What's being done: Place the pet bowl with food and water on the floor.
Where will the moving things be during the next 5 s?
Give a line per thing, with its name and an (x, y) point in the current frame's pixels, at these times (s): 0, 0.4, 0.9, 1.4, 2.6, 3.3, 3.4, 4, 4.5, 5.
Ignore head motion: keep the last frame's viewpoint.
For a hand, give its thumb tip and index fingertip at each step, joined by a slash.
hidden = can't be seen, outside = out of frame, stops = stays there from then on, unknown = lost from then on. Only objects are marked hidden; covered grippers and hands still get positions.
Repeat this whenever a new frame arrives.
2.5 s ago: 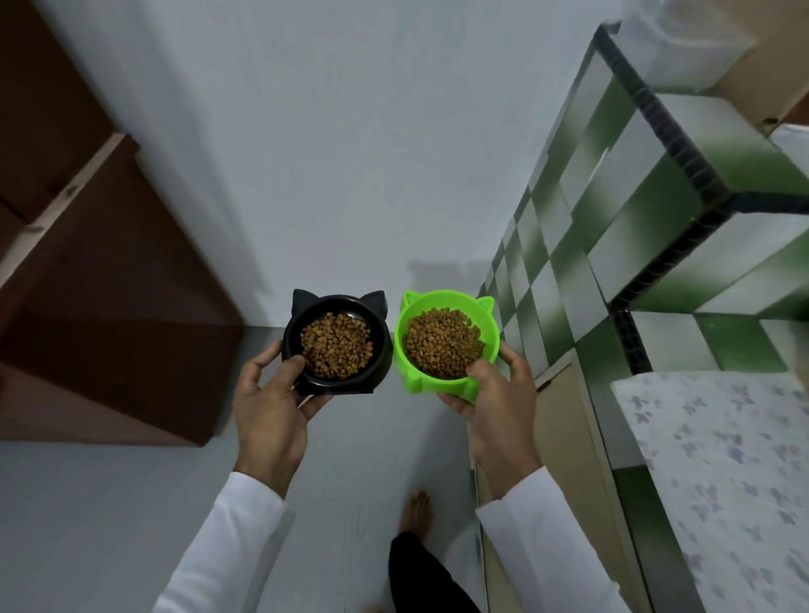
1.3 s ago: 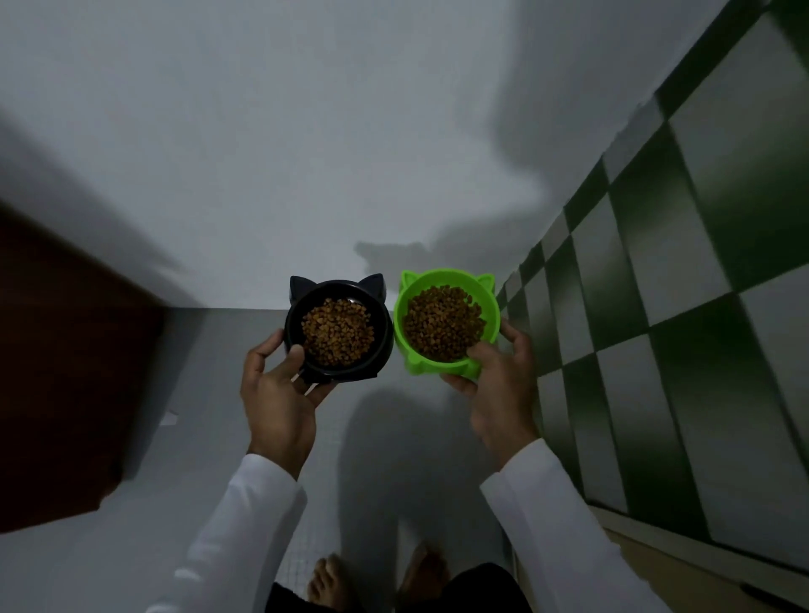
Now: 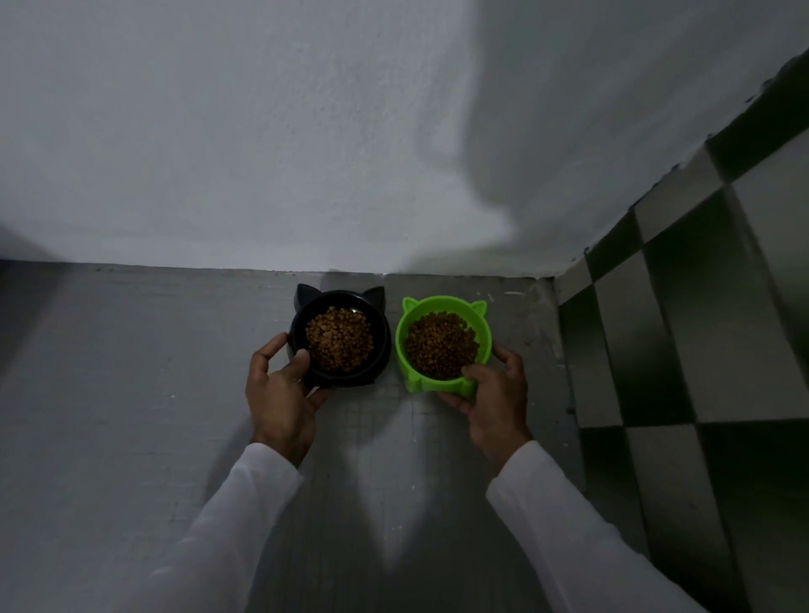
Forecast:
black cat-ear pet bowl with kibble: (340, 336) (335, 341) (337, 341) (326, 341) (326, 342) stops
left hand: (307, 356)/(291, 335) (305, 359)/(287, 344) (309, 355)/(295, 349) (299, 352)/(278, 346) (292, 349)/(270, 352) (279, 431)/(250, 391) (262, 454)/(234, 404) unknown
right hand: (462, 370)/(483, 339) (458, 368)/(479, 338) (461, 347)/(458, 349) (490, 349)/(484, 363) (478, 361)/(495, 360) (451, 427)/(478, 385) (460, 449)/(485, 395) unknown

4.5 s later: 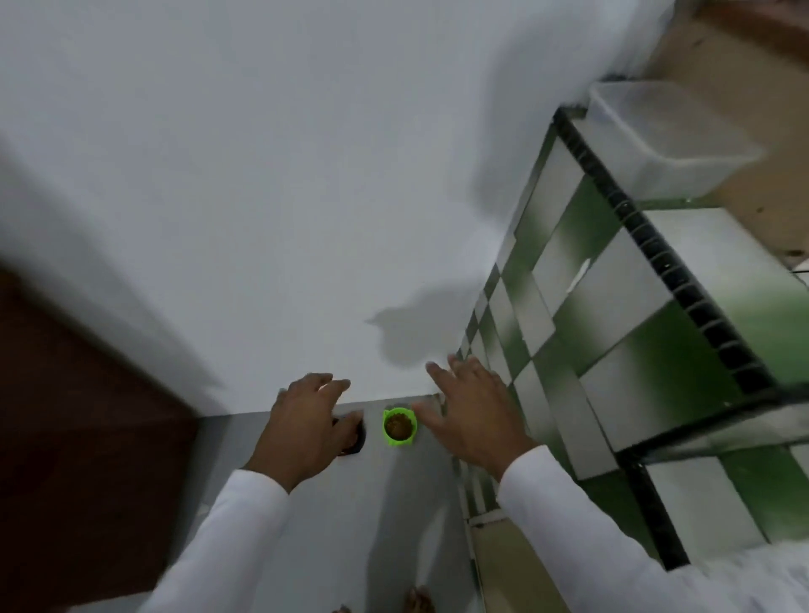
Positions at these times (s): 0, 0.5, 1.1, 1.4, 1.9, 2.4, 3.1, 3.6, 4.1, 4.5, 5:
left hand: (359, 408)/(345, 383) (435, 375)/(420, 331) (500, 432)/(508, 366) (608, 569)/(626, 476) outside unknown
right hand: (415, 397)/(431, 356) (483, 381)/(511, 330) (579, 464)/(650, 404) outside outside unknown

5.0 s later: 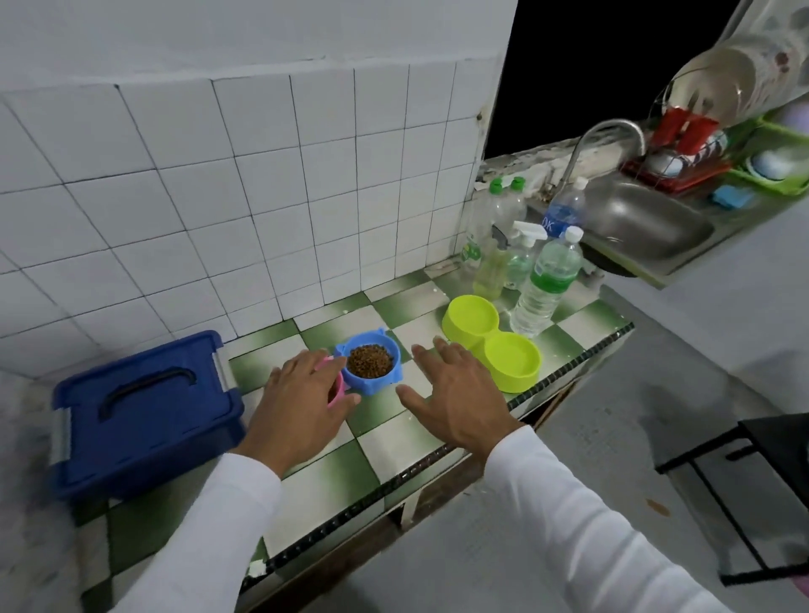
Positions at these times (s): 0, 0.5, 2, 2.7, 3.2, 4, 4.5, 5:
pink cat-ear pet bowl with kibble: (334, 383) (334, 383) (334, 383) (311, 391) (311, 383) (290, 340) (271, 336) (190, 394)
blue cat-ear pet bowl with kibble: (369, 361) (369, 361) (369, 361) (368, 360) (371, 353) (365, 303) (348, 286) (280, 315)
left hand: (355, 393)/(341, 357) (349, 385)/(328, 356) (302, 406)/(304, 410) (299, 401)/(306, 403) (300, 388)/(289, 379) (279, 353)/(264, 342) (255, 353)/(243, 344) (170, 431)/(149, 423)
right hand: (400, 384)/(417, 341) (400, 369)/(404, 335) (382, 372)/(395, 374) (388, 367)/(396, 361) (386, 354)/(386, 338) (388, 306)/(389, 288) (376, 287)/(374, 265) (313, 309)/(307, 282)

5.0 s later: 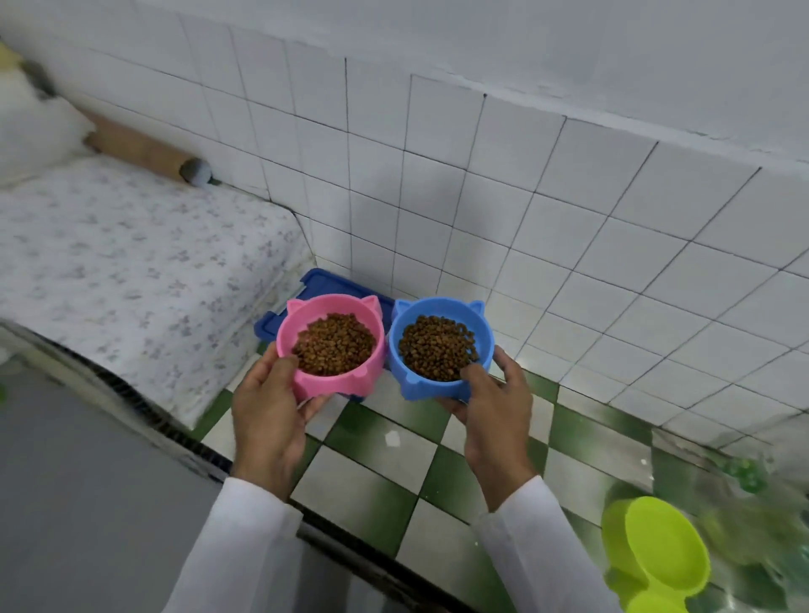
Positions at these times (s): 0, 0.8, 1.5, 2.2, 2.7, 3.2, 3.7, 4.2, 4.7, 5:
pink cat-ear pet bowl with kibble: (332, 344) outside outside outside outside outside outside outside outside outside
blue cat-ear pet bowl with kibble: (440, 346) (139, 315) outside outside outside outside outside outside outside outside
left hand: (294, 357)/(294, 339) outside outside outside outside outside outside outside outside outside
right hand: (464, 369)/(485, 341) (154, 330)/(185, 300) outside outside outside outside outside outside outside outside

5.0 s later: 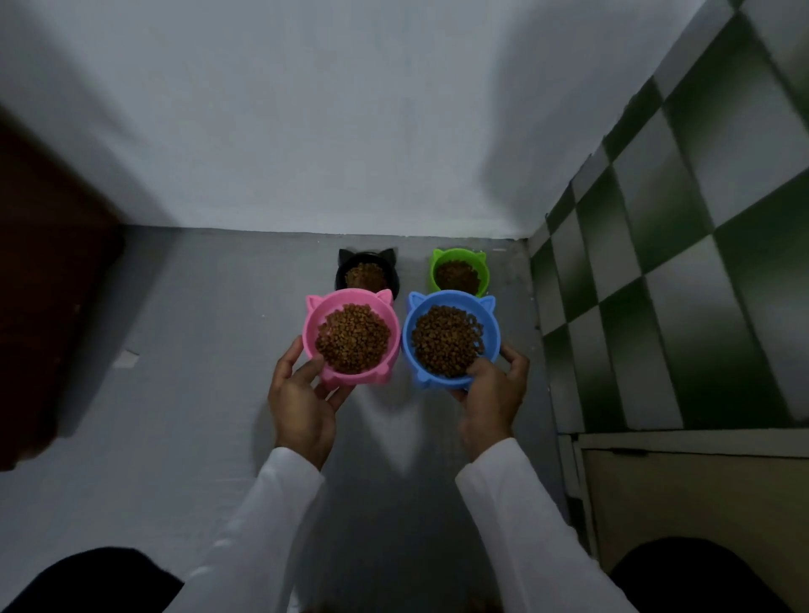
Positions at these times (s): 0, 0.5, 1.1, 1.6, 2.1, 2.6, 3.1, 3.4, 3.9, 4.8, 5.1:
pink cat-ear pet bowl with kibble: (353, 336) (364, 355) (362, 361) stops
blue cat-ear pet bowl with kibble: (450, 339) (444, 357) (454, 358) (456, 363) (462, 361) (462, 363) stops
left hand: (327, 362)/(309, 337) (342, 373)/(329, 353) (343, 379)/(327, 361) (346, 382)/(334, 365) (347, 375)/(339, 367) (347, 375)/(340, 368) (345, 374)/(342, 371) (351, 381)/(342, 378) (344, 404)/(319, 388) unknown
right hand: (466, 368)/(493, 341) (458, 381)/(481, 356) (466, 378)/(488, 356) (471, 373)/(487, 366) (486, 373)/(481, 377) (486, 377)/(481, 382) (484, 377)/(482, 381) (474, 383)/(483, 382) (451, 409)/(471, 388) unknown

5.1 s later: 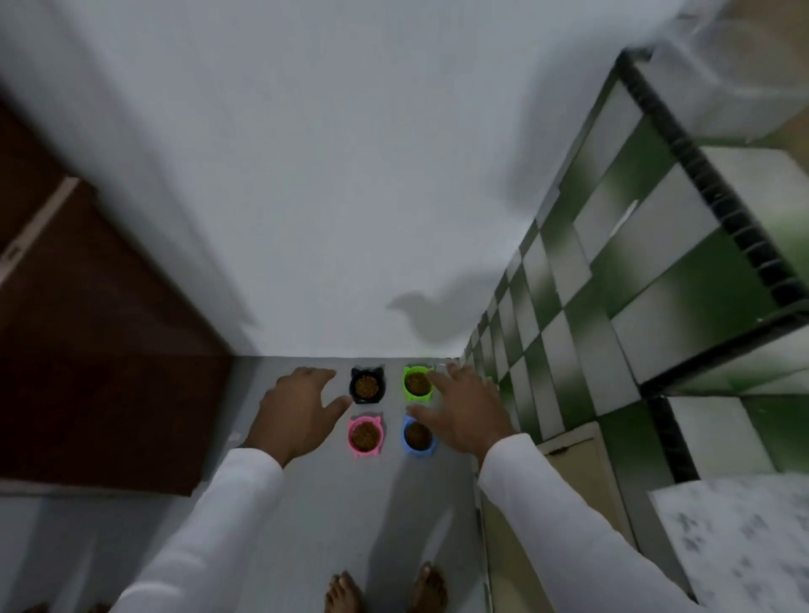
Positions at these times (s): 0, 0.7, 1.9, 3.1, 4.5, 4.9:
left hand: (349, 396)/(330, 371) (456, 324)/(431, 267) outside unknown
right hand: (409, 403)/(430, 367) (497, 331)/(530, 276) outside unknown

